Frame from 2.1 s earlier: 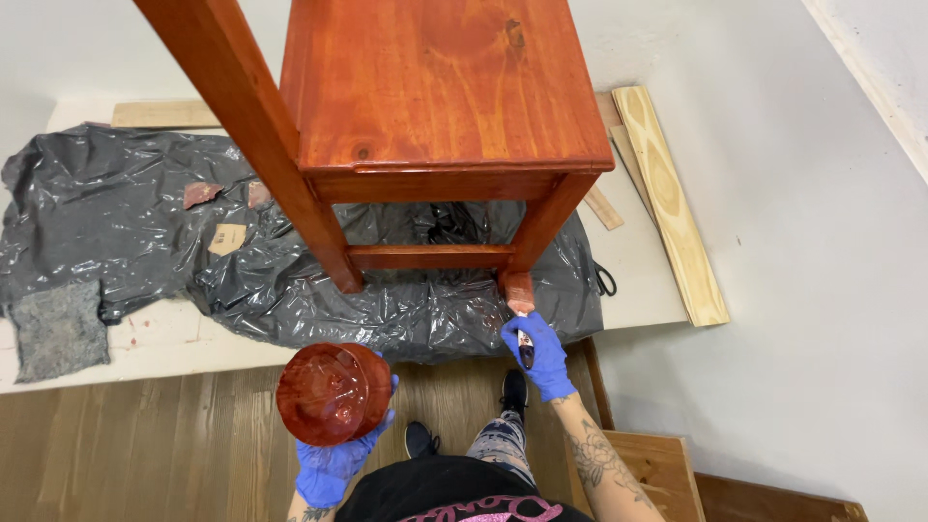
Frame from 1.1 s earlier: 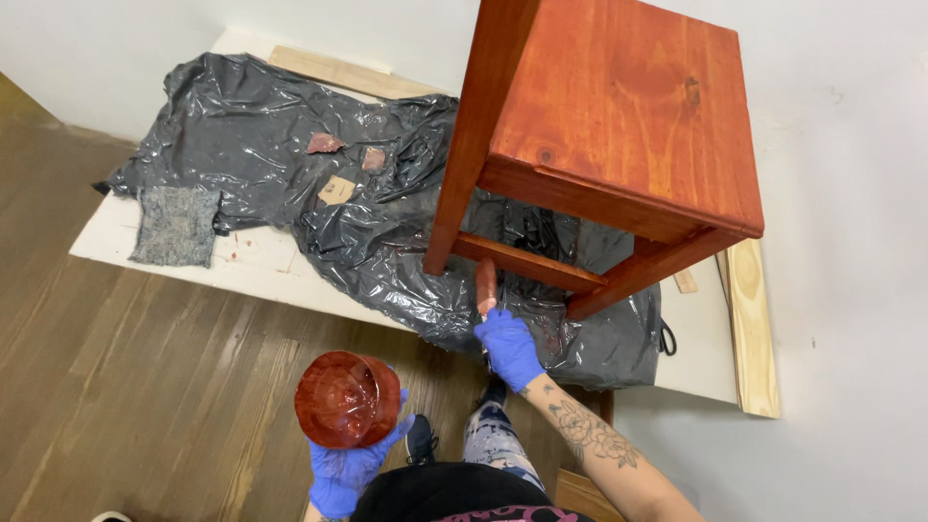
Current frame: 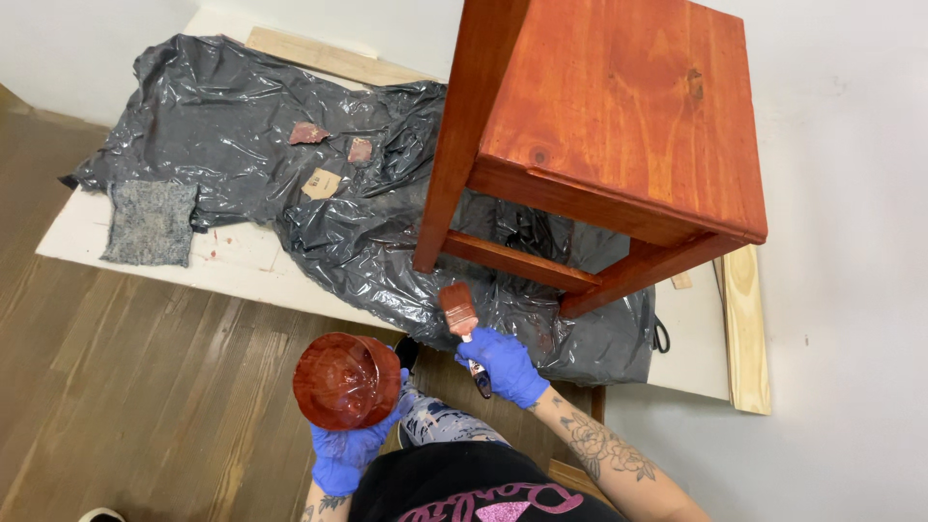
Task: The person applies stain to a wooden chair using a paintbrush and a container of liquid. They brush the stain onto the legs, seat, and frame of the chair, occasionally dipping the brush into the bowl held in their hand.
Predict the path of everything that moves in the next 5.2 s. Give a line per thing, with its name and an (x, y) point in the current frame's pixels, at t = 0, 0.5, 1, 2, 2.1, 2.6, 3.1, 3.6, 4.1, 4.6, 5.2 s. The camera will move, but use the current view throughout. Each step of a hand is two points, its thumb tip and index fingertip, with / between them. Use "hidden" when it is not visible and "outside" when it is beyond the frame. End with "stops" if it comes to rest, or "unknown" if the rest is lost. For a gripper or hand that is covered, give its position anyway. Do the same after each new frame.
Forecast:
paintbrush: (467, 336) (496, 299) (493, 307) (466, 294) (471, 295) (464, 310) (512, 312) (478, 290) (506, 320) (476, 289) (522, 280)
round container of red stain: (347, 381) (349, 365) (351, 343) (364, 345) (364, 351) (364, 346) (365, 354) (364, 358) (366, 356) (355, 361) (366, 350)
left hand: (313, 383)/(367, 360) (313, 362)/(367, 345) (319, 337)/(366, 322) (330, 350)/(381, 329) (329, 353)/(382, 333) (327, 347)/(380, 328) (324, 358)/(380, 336) (322, 365)/(379, 341) (326, 358)/(382, 339) (313, 370)/(371, 342) (324, 357)/(378, 335)
right hand: (472, 361)/(462, 356) (522, 302)/(499, 291) (516, 304)/(500, 294) (463, 315)/(455, 299) (467, 319)/(462, 301) (468, 338)/(457, 321) (506, 329)/(495, 318) (474, 307)/(464, 295) (502, 332)/(492, 325) (474, 305)/(464, 296) (495, 309)/(494, 280)

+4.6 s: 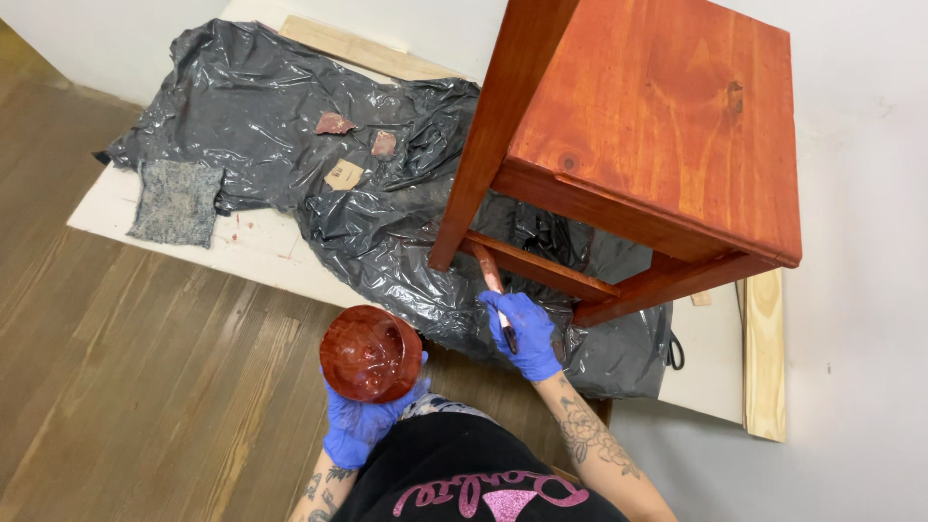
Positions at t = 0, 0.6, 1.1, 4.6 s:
paintbrush: (496, 291) (543, 286) (540, 316) outside
round container of red stain: (370, 354) (382, 344) (394, 322) (391, 327)
left hand: (328, 360)/(386, 336) (340, 348)/(393, 329) (353, 336)/(390, 302) (396, 366)/(361, 310)
right hand: (492, 307)/(483, 297) (514, 313)/(515, 283) (472, 341)/(501, 325) outside

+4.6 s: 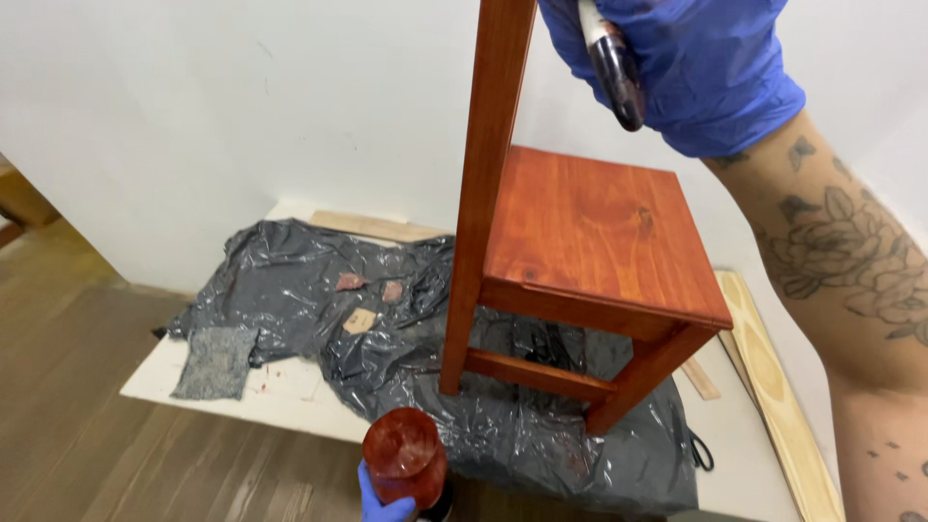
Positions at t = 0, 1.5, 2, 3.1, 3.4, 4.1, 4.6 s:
paintbrush: (592, 17) (499, 327) (507, 334) (519, 353) (574, 409) (586, 439) (588, 440)
round container of red stain: (405, 457) (389, 382) stops
left hand: (413, 505)/(376, 449) (469, 424)/(448, 391) (501, 397)/(467, 374) (503, 401)/(476, 375) (494, 402)/(474, 379) (489, 405)/(484, 382) (462, 402)/(478, 388)
right hand: (608, 1)/outside (506, 362)/(490, 327) (513, 365)/(497, 334) (528, 386)/(508, 356) (592, 431)/(566, 406) (601, 459)/(584, 439) (604, 455)/(592, 439)

